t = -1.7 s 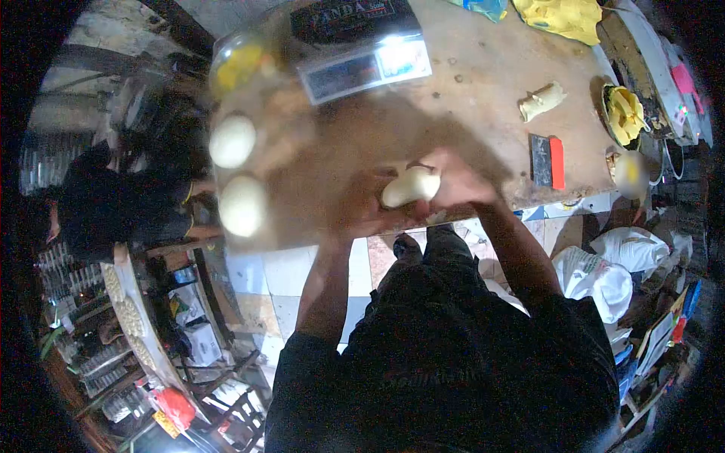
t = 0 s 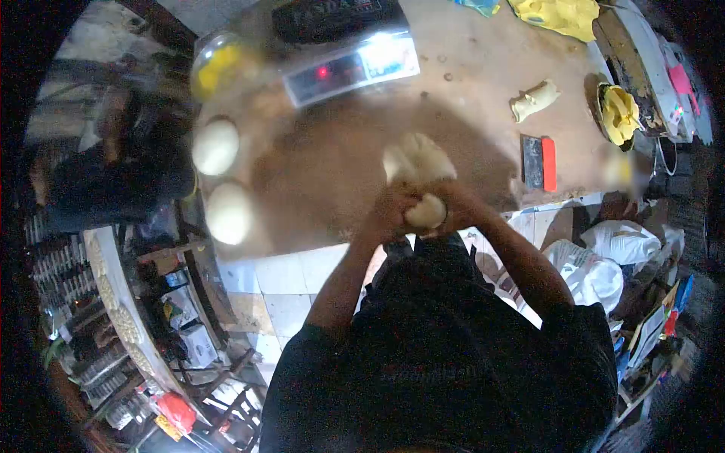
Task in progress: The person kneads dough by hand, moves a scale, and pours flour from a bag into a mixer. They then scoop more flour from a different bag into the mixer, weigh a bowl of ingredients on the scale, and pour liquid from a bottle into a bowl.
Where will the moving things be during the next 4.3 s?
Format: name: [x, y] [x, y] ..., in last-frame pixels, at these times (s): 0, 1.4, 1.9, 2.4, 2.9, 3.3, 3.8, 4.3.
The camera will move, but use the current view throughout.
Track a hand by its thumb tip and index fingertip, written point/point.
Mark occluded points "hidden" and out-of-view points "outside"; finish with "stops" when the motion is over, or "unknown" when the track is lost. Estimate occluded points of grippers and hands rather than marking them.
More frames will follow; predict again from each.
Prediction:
large dough ball: [420, 181] [398, 184] [390, 211] [381, 215] [266, 134] [288, 139] stops
dough scraper with red handle: [539, 163] [539, 163] [539, 163] [539, 163] [539, 163] [539, 163] [528, 149] [411, 126]
left hand: [424, 218]/[424, 200] [409, 183]/[386, 150] [386, 206]/[357, 181] [369, 231]/[347, 219] [266, 140]/[250, 144] [307, 212]/[301, 207] [414, 206]/[405, 191] [416, 131]/[409, 110]
right hand: [432, 222]/[421, 192] [407, 159]/[404, 152] [358, 189]/[362, 180] [413, 179]/[407, 176] [279, 107]/[281, 115] [409, 172]/[409, 158] [530, 164]/[542, 159] [549, 121]/[548, 118]

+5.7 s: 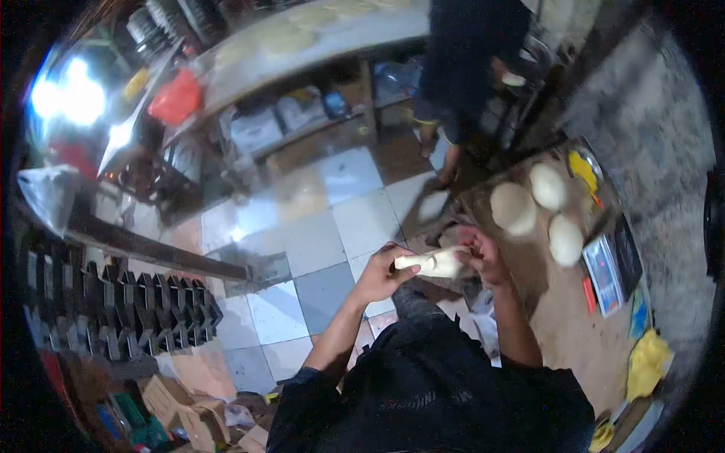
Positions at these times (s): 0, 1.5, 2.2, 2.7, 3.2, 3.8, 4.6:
left hand: [417, 263]/[415, 252] [333, 281]/[337, 270] [516, 424]/[519, 421] [571, 451]/[567, 450] outside/[573, 452] unknown
right hand: [459, 252]/[459, 238] [438, 362]/[447, 363] outside outside outside outside outside

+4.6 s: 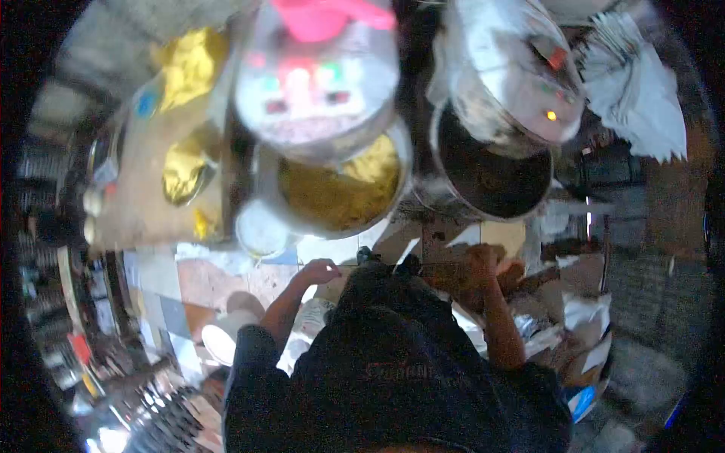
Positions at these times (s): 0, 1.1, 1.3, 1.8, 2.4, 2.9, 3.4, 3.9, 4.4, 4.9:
piece of yellow dough: hidden hidden [346, 200] [320, 204] [307, 207] [323, 198] [320, 201] hidden hidden hidden
left hand: [341, 272]/[333, 271] [355, 341]/[355, 340] [337, 350]/[340, 351] [301, 212]/[306, 209] [285, 193]/[300, 190] [265, 201]/[274, 192] [295, 198]/[283, 184] [302, 134]/[277, 113] [291, 143]/[266, 122] [309, 201]/[310, 197]
right hand: [475, 240]/[470, 242] [358, 207]/[358, 195] [331, 191]/[340, 195] [323, 171]/[311, 187] [333, 188]/[340, 186] [314, 176]/[312, 186] [306, 178]/[304, 183] [332, 143]/[339, 127] [329, 137]/[340, 118] [352, 151]/[338, 171]

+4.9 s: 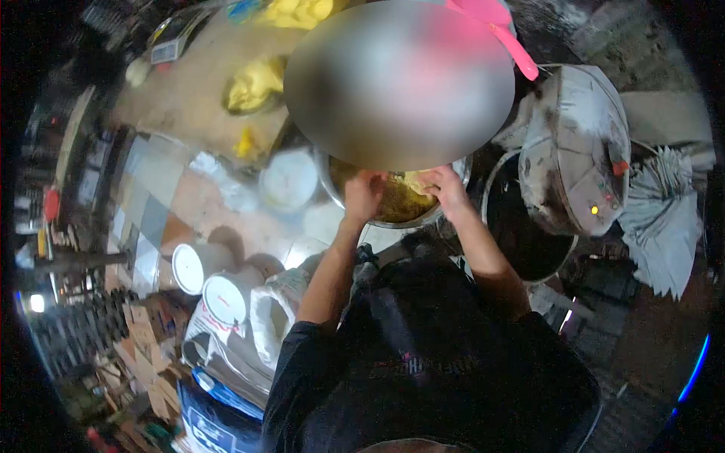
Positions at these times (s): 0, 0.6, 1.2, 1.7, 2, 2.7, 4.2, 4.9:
black Panda digital scale: hidden outside outside outside outside [346, 424] [375, 293] [368, 287]
left hand: [381, 175]/[384, 173] [385, 263]/[376, 258] [437, 410]/[430, 409] outside outside [360, 450]/[356, 444] [337, 313]/[340, 305] [365, 417]/[361, 415]
right hand: [444, 155]/[418, 164] [416, 191]/[415, 187] [383, 295]/[378, 281] [301, 416]/[298, 402] outside [313, 402]/[321, 395] [361, 268]/[366, 263] [407, 349]/[388, 341]

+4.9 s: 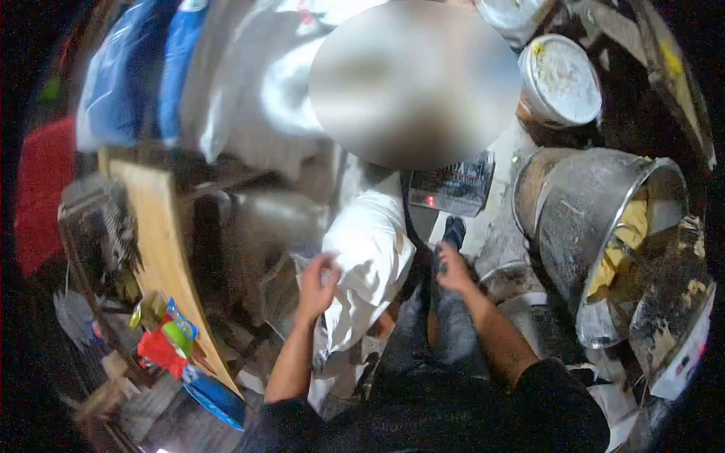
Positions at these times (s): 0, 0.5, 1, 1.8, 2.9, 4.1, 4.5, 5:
white Falcon flour sack: [365, 266] [364, 280] [364, 260] [372, 439] [523, 430] [477, 390] [481, 378] [479, 367]
left hand: [343, 266]/[336, 253] [351, 355]/[332, 341] [335, 318]/[338, 317] outside [460, 391]/[457, 388] [432, 399]/[432, 391] [436, 386]/[431, 376] [444, 380]/[438, 371]
right hand: [437, 269]/[439, 241] [376, 279]/[385, 271] [374, 238]/[375, 247] outside outside outside/[515, 452] [474, 440]/[476, 436] [430, 412]/[430, 402]

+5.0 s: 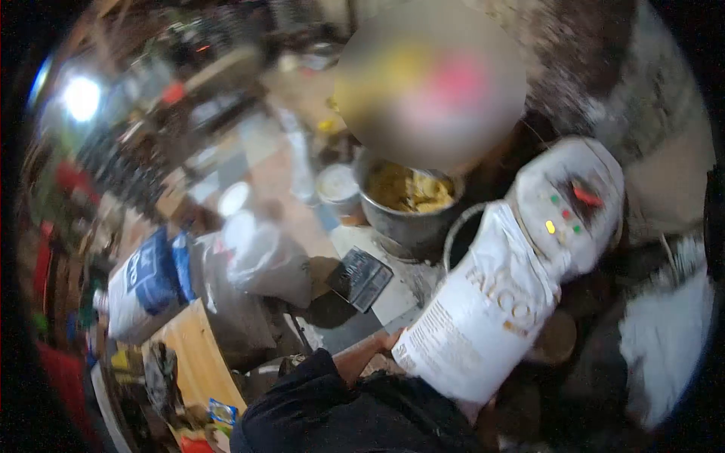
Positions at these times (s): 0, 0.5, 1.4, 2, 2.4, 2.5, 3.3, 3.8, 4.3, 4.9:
white Falcon flour sack: [476, 317] [479, 328] [483, 332] [469, 340] [466, 337] [466, 335] [470, 336] [478, 331] [471, 340] [471, 339]
left hand: [406, 320]/[414, 332] [417, 297]/[406, 304] [420, 301]/[410, 310] [403, 333]/[405, 316] [403, 336]/[398, 334] [401, 333]/[392, 335] [461, 288]/[457, 280] [475, 264]/[471, 275] [487, 292]/[468, 287] [483, 291]/[468, 284]
right hand: [481, 371]/[477, 370] [524, 383]/[506, 394] [538, 372]/[521, 381] [508, 389]/[500, 395] [495, 392]/[490, 398] [489, 394]/[485, 399] [519, 311]/[520, 317] [537, 301]/[527, 307] [510, 298]/[514, 307] [512, 301]/[512, 306]

